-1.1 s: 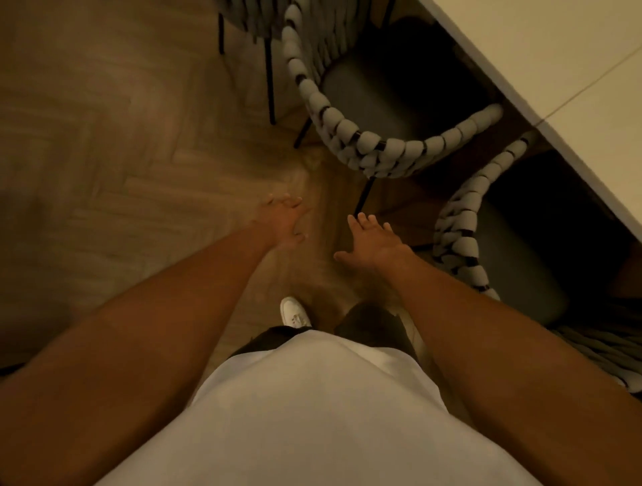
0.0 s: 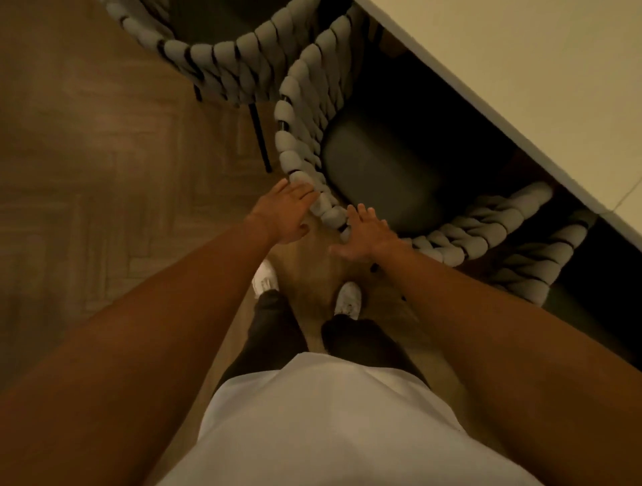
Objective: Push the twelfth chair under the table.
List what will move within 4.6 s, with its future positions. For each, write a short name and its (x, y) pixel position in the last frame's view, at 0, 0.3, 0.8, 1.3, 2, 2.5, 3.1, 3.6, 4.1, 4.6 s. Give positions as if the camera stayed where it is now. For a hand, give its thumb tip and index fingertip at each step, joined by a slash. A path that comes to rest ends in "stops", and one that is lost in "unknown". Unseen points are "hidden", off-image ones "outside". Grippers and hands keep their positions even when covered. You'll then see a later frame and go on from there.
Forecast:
gray woven-back chair: (386, 165) (388, 177) (381, 171) (392, 171) (387, 174) (395, 164) (453, 159) stops
gray woven-back chair: (226, 40) (226, 40) (226, 40) (226, 40) (226, 40) (226, 40) (226, 40) (226, 40) (226, 40) (236, 32)
left hand: (308, 228)/(317, 189) (310, 209)/(323, 196) (304, 196)/(318, 196) (324, 198)/(338, 197) (321, 205)/(334, 199) (291, 195)/(320, 178) (159, 130)/(171, 96) (85, 118)/(86, 85) (87, 29)/outside (113, 24)/(139, 6)
right hand: (330, 243)/(351, 203) (332, 238)/(358, 216) (332, 229)/(349, 230) (347, 230)/(365, 227) (347, 231)/(361, 232) (326, 230)/(364, 203) (196, 157)/(228, 126) (124, 104)/(141, 70) (123, 33)/(141, 5) (130, 50)/(174, 44)

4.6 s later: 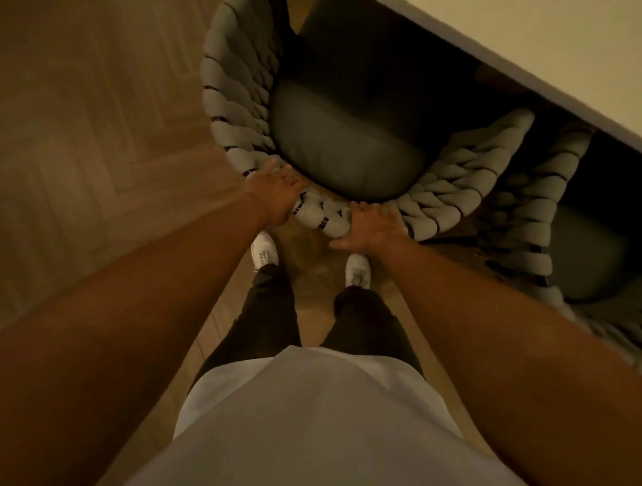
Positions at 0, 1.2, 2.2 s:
left hand: (290, 214)/(305, 178) (298, 210)/(300, 190) (294, 212)/(301, 186)
right hand: (330, 244)/(351, 205) (344, 232)/(348, 204) (336, 232)/(347, 203)

